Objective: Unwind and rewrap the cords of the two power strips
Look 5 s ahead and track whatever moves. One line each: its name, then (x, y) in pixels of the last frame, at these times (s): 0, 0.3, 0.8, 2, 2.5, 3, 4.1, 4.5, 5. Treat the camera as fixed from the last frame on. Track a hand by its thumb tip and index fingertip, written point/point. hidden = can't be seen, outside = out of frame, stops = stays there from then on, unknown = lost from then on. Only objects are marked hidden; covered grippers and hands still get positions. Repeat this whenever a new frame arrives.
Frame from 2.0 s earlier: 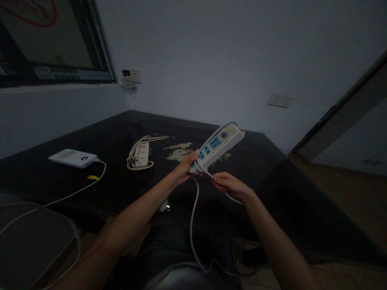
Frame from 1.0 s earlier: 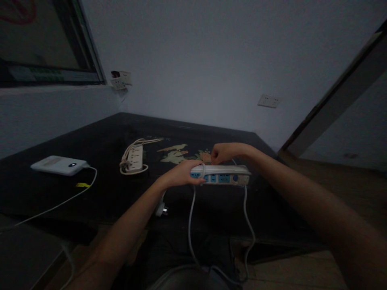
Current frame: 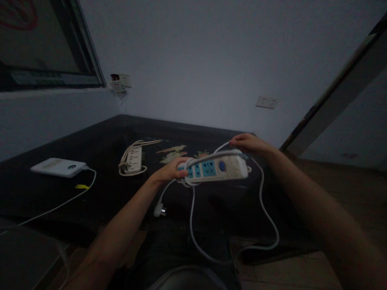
white power strip with blue sockets: (212, 168) (215, 177) (202, 160) (206, 145) (221, 190) (211, 175) (203, 151) (198, 148) (199, 145)
left hand: (190, 174)/(197, 167) (200, 183)/(203, 165) (196, 167)/(194, 156) (193, 158)/(198, 156) (194, 188)/(207, 178) (201, 182)/(203, 168) (197, 157)/(197, 155) (189, 151)/(193, 155) (187, 151)/(193, 155)
right hand: (227, 144)/(229, 149) (209, 133)/(214, 133) (196, 149)/(194, 152) (214, 174)/(213, 182) (218, 181)/(223, 183) (209, 163)/(210, 170) (210, 166)/(201, 151) (210, 169)/(205, 158) (208, 168)/(208, 176)

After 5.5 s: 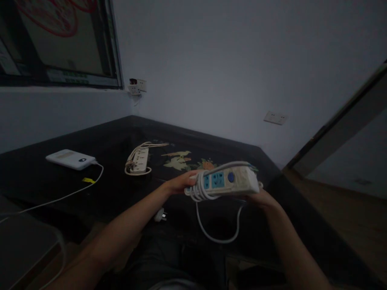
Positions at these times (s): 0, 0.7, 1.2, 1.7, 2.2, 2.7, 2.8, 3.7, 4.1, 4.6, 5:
white power strip with blue sockets: (221, 182) (212, 177) (212, 166) (210, 160) (238, 121) (240, 118) (237, 123) (231, 178) (225, 201) (212, 170) (210, 169)
left hand: (195, 183)/(210, 179) (203, 185)/(203, 170) (204, 177)/(201, 163) (202, 167)/(198, 159) (223, 136)/(216, 125) (226, 131)/(225, 128) (224, 137)/(223, 133) (204, 177)/(216, 165) (207, 203)/(217, 183) (203, 181)/(205, 160) (199, 178)/(202, 160)

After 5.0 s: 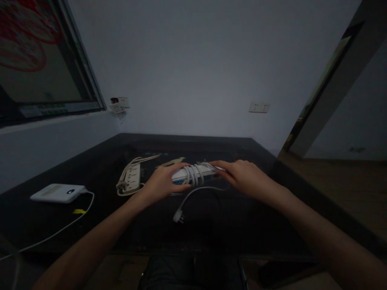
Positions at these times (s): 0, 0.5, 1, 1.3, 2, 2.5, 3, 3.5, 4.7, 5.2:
white power strip with blue sockets: (198, 173) (197, 168) (199, 167) (198, 168) (193, 168) (194, 169) (214, 213) (200, 196) (191, 180) (184, 182)
left hand: (189, 184)/(190, 165) (188, 181)/(187, 162) (191, 178)/(188, 164) (190, 179)/(188, 164) (185, 178)/(186, 171) (185, 179)/(187, 172) (179, 221)/(199, 193) (185, 207)/(192, 184) (181, 192)/(183, 184) (170, 193)/(183, 192)
right hand: (217, 171)/(210, 164) (207, 178)/(198, 164) (206, 174)/(198, 158) (202, 175)/(194, 161) (205, 175)/(202, 172) (207, 179)/(210, 191) (213, 200)/(220, 200) (208, 181)/(210, 186) (204, 187)/(200, 175) (207, 193)/(210, 203)

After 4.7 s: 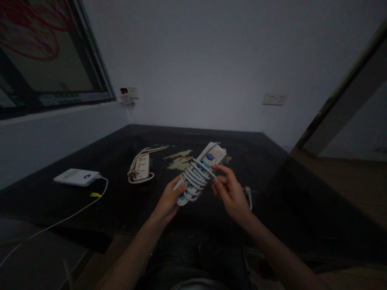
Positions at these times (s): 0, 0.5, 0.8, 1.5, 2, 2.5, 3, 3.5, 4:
white power strip with blue sockets: (200, 172) (194, 174) (207, 210) (201, 186) (203, 183) (198, 181) (207, 191) (226, 207) (240, 221)
left hand: (190, 183)/(192, 176) (180, 184)/(191, 183) (175, 213)/(196, 198) (193, 198)/(191, 180) (192, 193)/(191, 181) (183, 192)/(192, 188) (192, 197)/(204, 202) (207, 210)/(223, 226) (216, 227)/(235, 238)
right hand: (214, 180)/(210, 168) (217, 185)/(219, 196) unknown

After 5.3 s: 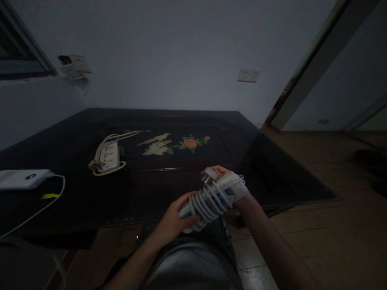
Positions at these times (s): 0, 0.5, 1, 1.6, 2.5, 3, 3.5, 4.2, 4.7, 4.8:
white power strip with blue sockets: (213, 201) (214, 186) (225, 179) (235, 170) (238, 167) (239, 168) (235, 163) stops
left hand: (201, 218)/(200, 194) (207, 199)/(201, 183) (223, 193)/(217, 182) (222, 164)/(226, 155) (223, 160)/(223, 156) (223, 165)/(224, 156) (222, 162)/(224, 157) (220, 159)/(221, 154) stops
right hand: (214, 171)/(209, 171) (243, 169)/(221, 161) (231, 161)/(226, 157) (229, 151)/(228, 155) (231, 151)/(229, 152) (236, 152)/(234, 148) (235, 172)/(237, 158) (230, 173)/(231, 159) stops

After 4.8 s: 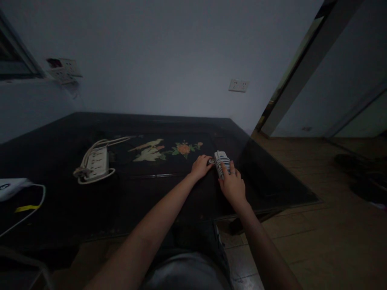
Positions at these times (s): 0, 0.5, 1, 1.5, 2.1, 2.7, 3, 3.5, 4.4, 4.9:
cream power strip with beige cord: (97, 162) (97, 162) (97, 162) (97, 162) (97, 162) (97, 162) (97, 162) (97, 162) (113, 163) (165, 167)
left hand: (213, 164)/(213, 158) (213, 165)/(213, 157) (209, 169)/(208, 155) (175, 160)/(179, 157) (170, 169)/(174, 167) (170, 170)/(174, 167) (147, 153)/(152, 147) (87, 155)/(85, 153) (109, 160)/(108, 154) (161, 172)/(160, 158)
right hand: (221, 177)/(222, 163) (223, 178)/(229, 164) (233, 181)/(237, 171) (233, 187)/(234, 180) (225, 178)/(227, 167) (222, 176)/(231, 163) (227, 177)/(234, 164) (187, 176)/(184, 169) (115, 180)/(115, 162) (172, 187)/(168, 169)

